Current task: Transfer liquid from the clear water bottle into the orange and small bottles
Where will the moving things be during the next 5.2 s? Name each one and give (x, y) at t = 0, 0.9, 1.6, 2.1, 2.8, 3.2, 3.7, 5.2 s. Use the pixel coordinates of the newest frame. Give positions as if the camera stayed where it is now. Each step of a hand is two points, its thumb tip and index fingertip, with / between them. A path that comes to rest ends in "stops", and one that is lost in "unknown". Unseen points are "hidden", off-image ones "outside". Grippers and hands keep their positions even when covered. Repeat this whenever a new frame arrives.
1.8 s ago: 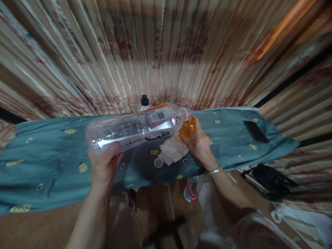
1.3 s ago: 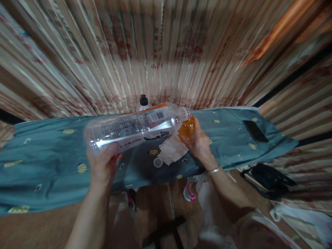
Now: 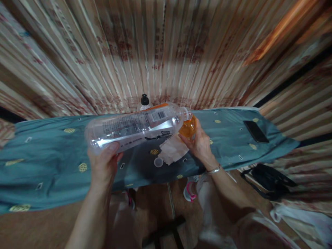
left hand: (119, 141)/(108, 133) (119, 141)/(106, 132) (120, 140)/(108, 132) (119, 141)/(104, 124) (121, 141)/(104, 122) (120, 141)/(106, 127) (121, 141)/(104, 123) (122, 141)/(100, 119)

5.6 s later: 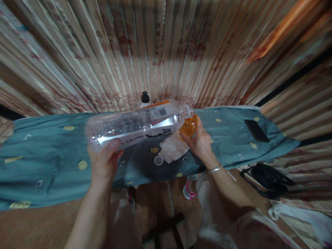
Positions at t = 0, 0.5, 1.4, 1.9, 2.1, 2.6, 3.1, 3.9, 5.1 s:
large clear plastic water bottle: (136, 125) (136, 125) (136, 125) (136, 125) (136, 125) (136, 125) (136, 125) (141, 124) (159, 120)
left hand: (121, 138)/(102, 119) (121, 138)/(103, 123) (122, 138)/(104, 121) (122, 138)/(104, 120) (122, 138)/(104, 118) (122, 138)/(104, 118) (122, 138)/(103, 118) (125, 136)/(102, 115) (140, 129)/(129, 117)
right hand: (180, 133)/(197, 113) (181, 133)/(196, 113) (180, 133)/(196, 113) (180, 133)/(196, 114) (180, 133)/(196, 113) (180, 133)/(196, 113) (180, 133)/(196, 113) (182, 133)/(198, 113) (194, 128)/(200, 114)

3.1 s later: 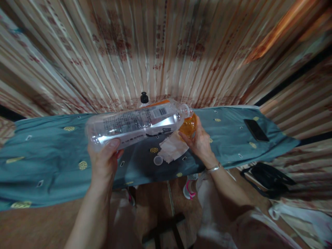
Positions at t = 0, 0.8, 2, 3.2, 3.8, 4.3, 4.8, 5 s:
large clear plastic water bottle: (136, 124) (141, 124) (158, 120) (152, 121) (145, 123) (138, 124) (136, 124) (135, 124)
left hand: (122, 138)/(103, 118) (125, 136)/(102, 116) (140, 129)/(129, 117) (137, 132)/(131, 126) (131, 140)/(124, 129) (125, 140)/(117, 129) (120, 139)/(111, 127) (119, 140)/(110, 133)
right hand: (180, 133)/(195, 113) (181, 133)/(197, 113) (193, 128)/(200, 114) (183, 128)/(194, 115) (181, 131)/(196, 113) (178, 131)/(192, 114) stops

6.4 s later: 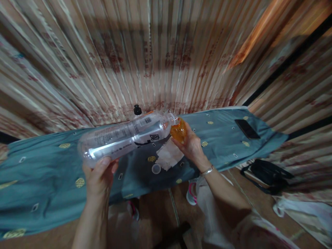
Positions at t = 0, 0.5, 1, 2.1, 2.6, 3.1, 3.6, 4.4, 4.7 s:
left hand: (114, 157)/(104, 161) (113, 156)/(104, 148) (113, 156)/(103, 145) (113, 157)/(101, 139) (114, 155)/(103, 145) (113, 156)/(103, 139) (112, 157)/(104, 141) (112, 156)/(100, 137) (113, 157)/(97, 135)

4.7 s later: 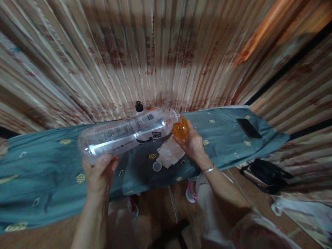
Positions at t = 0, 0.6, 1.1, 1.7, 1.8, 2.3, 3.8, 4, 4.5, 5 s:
left hand: (115, 153)/(98, 130) (113, 153)/(101, 132) (113, 153)/(105, 140) (113, 152)/(105, 147) (113, 152)/(105, 148) (113, 153)/(104, 146) (114, 153)/(103, 149) (114, 153)/(101, 143) stops

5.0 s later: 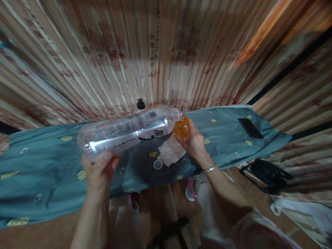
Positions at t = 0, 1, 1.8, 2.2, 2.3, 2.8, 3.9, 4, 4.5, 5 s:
left hand: (114, 150)/(104, 139) (114, 151)/(99, 131) (114, 151)/(100, 134) (114, 151)/(101, 136) (114, 150)/(102, 136) (115, 150)/(99, 132) (115, 150)/(102, 134) (115, 150)/(102, 134) (115, 150)/(100, 132) (115, 151)/(98, 130)

